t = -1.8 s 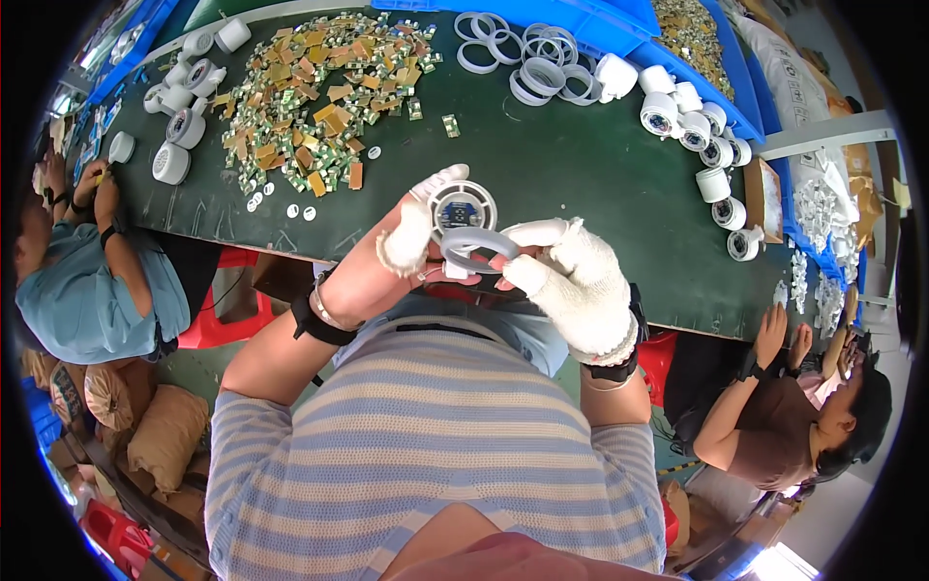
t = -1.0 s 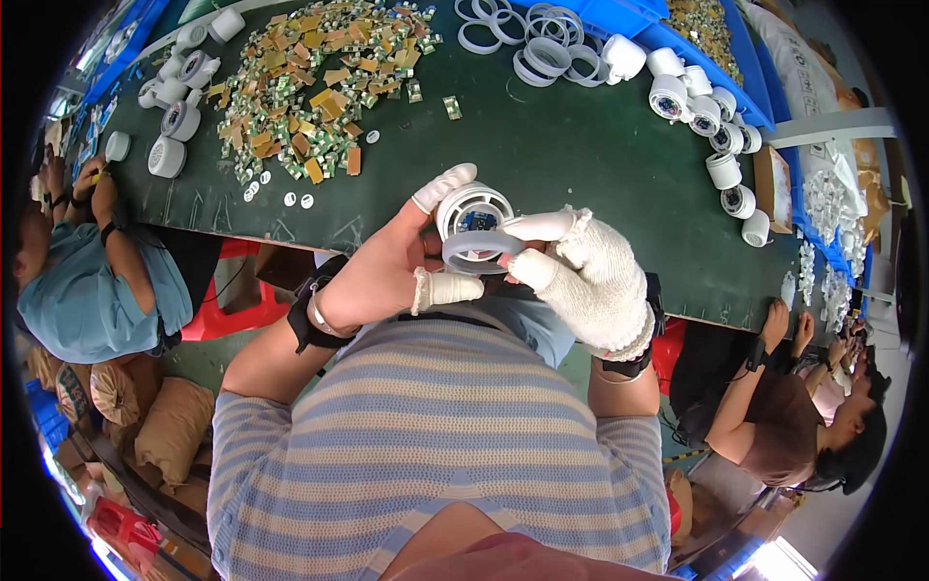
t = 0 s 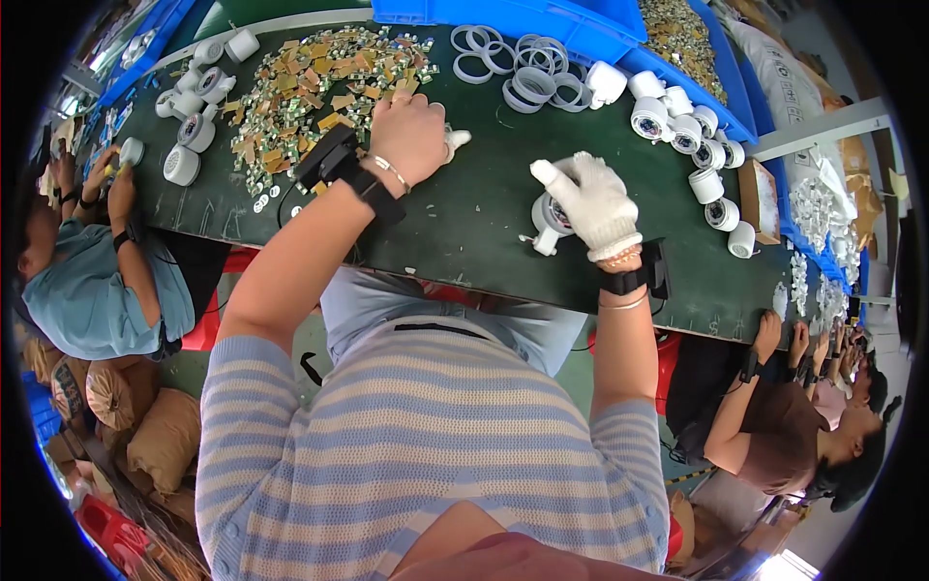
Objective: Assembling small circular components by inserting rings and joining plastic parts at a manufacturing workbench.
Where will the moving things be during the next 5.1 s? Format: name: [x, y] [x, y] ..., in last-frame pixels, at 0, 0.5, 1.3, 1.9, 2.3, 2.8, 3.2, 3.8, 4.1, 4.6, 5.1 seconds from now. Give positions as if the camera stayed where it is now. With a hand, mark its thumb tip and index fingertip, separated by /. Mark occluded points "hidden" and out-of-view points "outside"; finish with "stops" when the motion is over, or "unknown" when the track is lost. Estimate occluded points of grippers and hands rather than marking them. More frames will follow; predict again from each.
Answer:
white cylindrical plastic housing: [553, 215] [547, 206] hidden hidden [503, 258] [501, 258] [495, 254] [401, 239] [210, 123] [170, 147] [170, 147]
gray plastic ring: [559, 212] [555, 196] hidden hidden [496, 254] [496, 255] [495, 251] [350, 198] [272, 174] [165, 145] [165, 145]
small green circuit board: [469, 151] [493, 173] [476, 259] [477, 254] [481, 257] [477, 259] [475, 262] [357, 204] hidden hidden hidden
white cylindrical plastic housing: [705, 186] [705, 186] [705, 186] [705, 186] [705, 186] [705, 186] [705, 186] [705, 186] [705, 186] [667, 168] [485, 256]
left hand: [447, 146]/[438, 128] [479, 181]/[482, 165] [470, 278]/[476, 255] [472, 276]/[475, 254] [473, 277]/[479, 257] [468, 277]/[473, 259] [466, 277]/[468, 260] [352, 212]/[352, 191] [173, 144]/[167, 126] [338, 194]/[320, 131] [450, 275]/[481, 208]
right hand: [539, 174]/[560, 179] [534, 235]/[539, 225] [501, 276]/[508, 267] [502, 268]/[506, 262] [501, 270]/[504, 262] [495, 278]/[500, 264] [490, 276]/[496, 263] [504, 257]/[506, 241] [526, 233]/[524, 222] [650, 178]/[680, 167] [493, 291]/[493, 216]

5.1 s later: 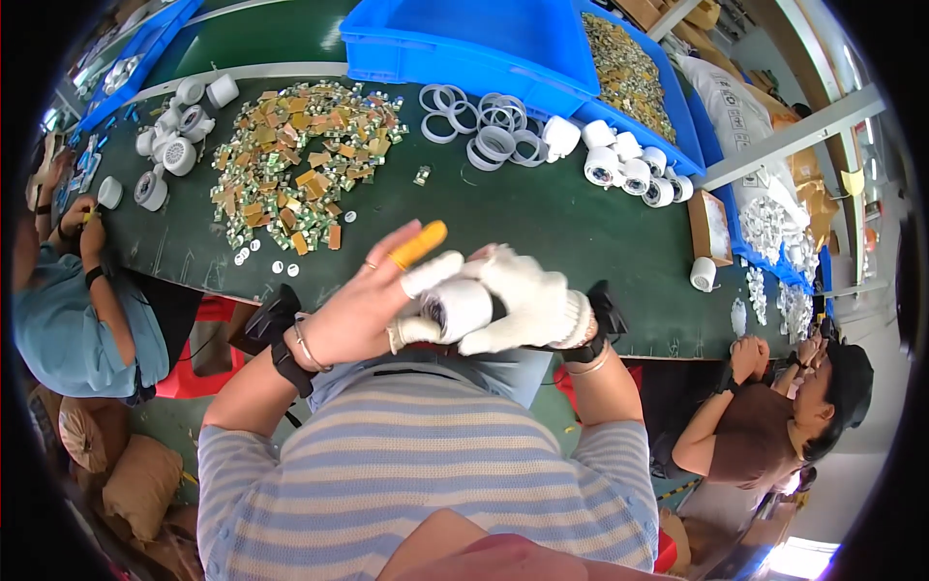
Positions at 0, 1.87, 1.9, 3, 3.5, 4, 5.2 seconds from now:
white cylindrical plastic housing: [459, 308] [409, 287] [408, 288] [427, 303] [449, 282] [447, 278] [443, 275]
gray plastic ring: [438, 128] [438, 128] [443, 127] [468, 288] [457, 304] stops
left hand: [427, 326]/[455, 265] [406, 296]/[405, 248] [400, 290]/[405, 250] [421, 338]/[440, 290] [440, 339]/[435, 242] [448, 343]/[430, 244] [449, 338]/[423, 238]
right hand: [467, 340]/[465, 271] [436, 146]/[441, 132] [435, 145]/[440, 133] [499, 305]/[493, 278] [484, 325]/[474, 303] [477, 325]/[470, 298] [473, 328]/[481, 292]

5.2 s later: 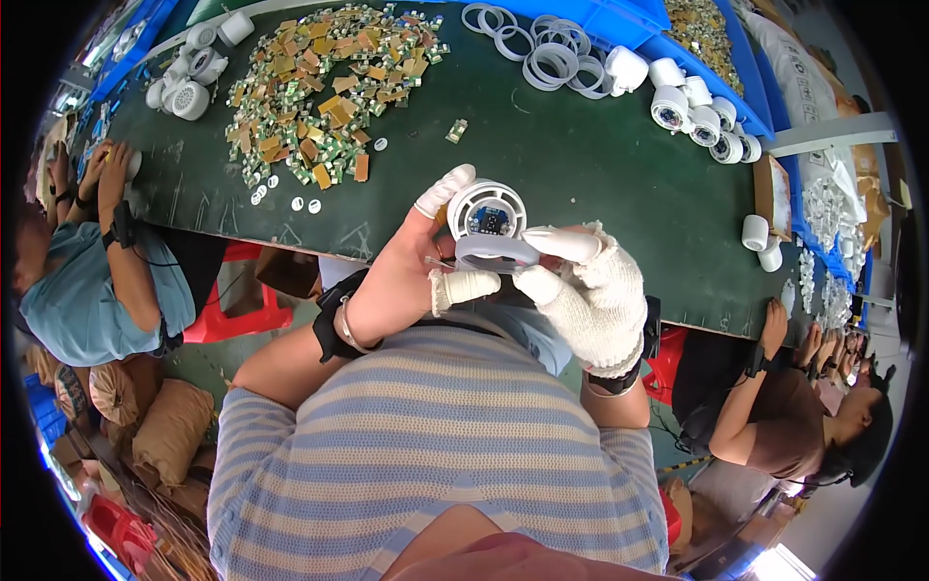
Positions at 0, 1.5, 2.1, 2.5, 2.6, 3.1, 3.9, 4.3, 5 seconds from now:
white cylindrical plastic housing: [486, 215] [572, 199] [548, 229] [526, 256] [524, 256] [516, 260] [497, 246] [502, 245] [505, 252]
gray plastic ring: [496, 253] [583, 190] [544, 218] [512, 242] [507, 240] [500, 246] [496, 226] [491, 226] [490, 234]
small green circuit board: [457, 131] hidden [493, 245] [491, 260] [490, 262] [491, 269] [486, 250] [480, 247] [476, 245]
left hand: [489, 290]/[464, 171] [467, 162]/[465, 143] [479, 263]/[487, 233] [476, 274]/[485, 250] [477, 276]/[486, 252] [476, 281]/[482, 257] [470, 266]/[473, 241] stops
right hand: [519, 282]/[531, 240] [553, 227]/[555, 219] [521, 257]/[525, 250] [515, 271]/[517, 265] [512, 271]/[517, 262] [512, 275]/[518, 262] [503, 263]/[507, 253] stops

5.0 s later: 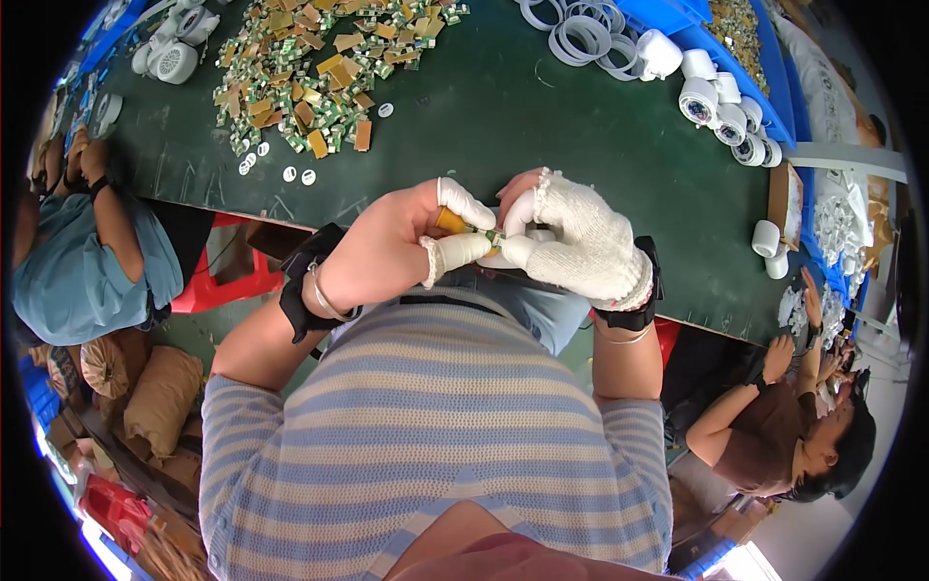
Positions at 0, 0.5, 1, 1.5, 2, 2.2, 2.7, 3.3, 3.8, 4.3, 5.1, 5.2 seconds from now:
white cylindrical plastic housing: [520, 241] [516, 242] [510, 228] [181, 101] [145, 105] stops
gray plastic ring: [501, 214] [500, 220] [393, 172] [258, 124] [149, 99] stops
white cylindrical plastic housing: [698, 102] [698, 102] [698, 102] [698, 102] [698, 102] [694, 92] [504, 180] [417, 207] [474, 240] [500, 205] [505, 220] [496, 206]
gray plastic ring: hidden hidden hidden hidden [586, 36] [586, 36] [586, 36] [578, 106] [542, 221] [514, 239] [516, 232] [507, 221]
left hand: [477, 248]/[485, 227] [474, 247]/[483, 225] [479, 252]/[481, 231] [144, 103]/[139, 79] [306, 181]/[280, 126] [409, 186]/[397, 125] [465, 194]/[470, 128] [428, 232]/[429, 148] [461, 269]/[512, 203] [490, 290]/[483, 147] [505, 278]/[501, 163] [499, 268]/[487, 153]
right hand: [512, 252]/[518, 238] [509, 256]/[521, 239] [506, 251]/[514, 235] [587, 181]/[580, 166] [781, 150]/[788, 159] [663, 85]/[679, 66] [523, 191]/[536, 132] [565, 144]/[569, 128] [553, 266]/[552, 245] [551, 266]/[548, 224] [524, 243]/[532, 180] [524, 242]/[530, 190]

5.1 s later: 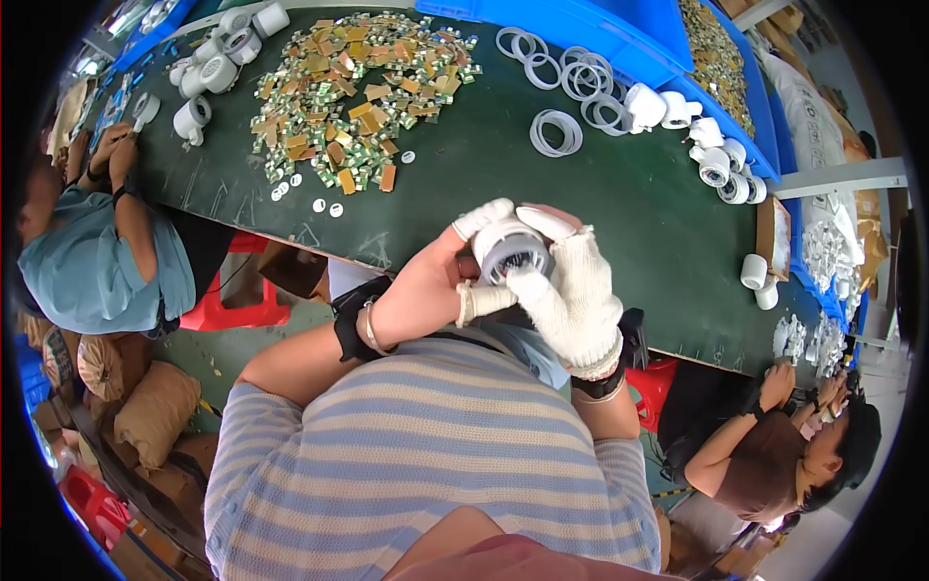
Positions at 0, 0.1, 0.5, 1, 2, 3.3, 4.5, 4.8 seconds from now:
white cylindrical plastic housing: [507, 248] [499, 240] [496, 236] [493, 247] [574, 233] [527, 278] [509, 278] [513, 274]
gray plastic ring: [515, 260] [508, 251] [505, 272] [502, 269] [582, 225] [515, 261] [505, 260] [508, 264]
small green and brown circuit board: [388, 177] [388, 177] [388, 177] [388, 177] [382, 170] [498, 274] [492, 289] [419, 253]
left hand: [506, 303]/[503, 205] [501, 294]/[492, 197] [493, 306]/[481, 189] [494, 313]/[488, 201] [389, 185]/[387, 168] [483, 290]/[493, 262] [478, 298]/[484, 282] [483, 294]/[493, 280]
right hand: [522, 270]/[529, 217] [523, 268]/[527, 225] [527, 296]/[530, 254] [527, 286]/[528, 249] [565, 240]/[577, 225] [520, 284]/[527, 275] [504, 301]/[515, 286] [503, 299]/[513, 285]

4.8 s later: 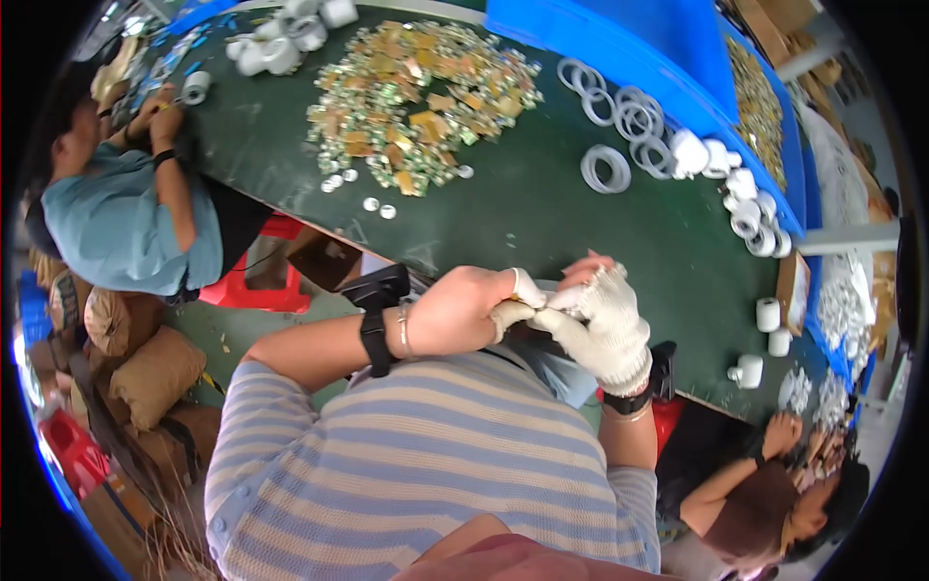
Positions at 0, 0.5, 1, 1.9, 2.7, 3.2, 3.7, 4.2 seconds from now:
white cylindrical plastic housing: [549, 298] [249, 87] [264, 97] stops
small green and brown circuit board: [464, 264] [354, 190] [271, 136] stops
white cylindrical plastic housing: [688, 153] [688, 153] [676, 183] [495, 269] [514, 288] [533, 247] [537, 265] [543, 289]
gray plastic ring: [607, 167] [607, 167] [607, 167] [566, 265] [561, 281] [558, 300] [548, 298] [554, 306]
left hand: [518, 312]/[530, 301] [277, 101]/[266, 83] [516, 275]/[519, 196] [481, 301]/[525, 243] [485, 315]/[543, 282] [518, 287]/[529, 205] [522, 339]/[531, 219] [532, 344]/[558, 265]
right hand: [538, 320]/[550, 309] [672, 180]/[679, 166] [649, 185]/[678, 167] [585, 300]/[577, 289] [605, 265]/[592, 252] [580, 319]/[575, 297] [565, 321]/[564, 295] [544, 307]/[572, 251]

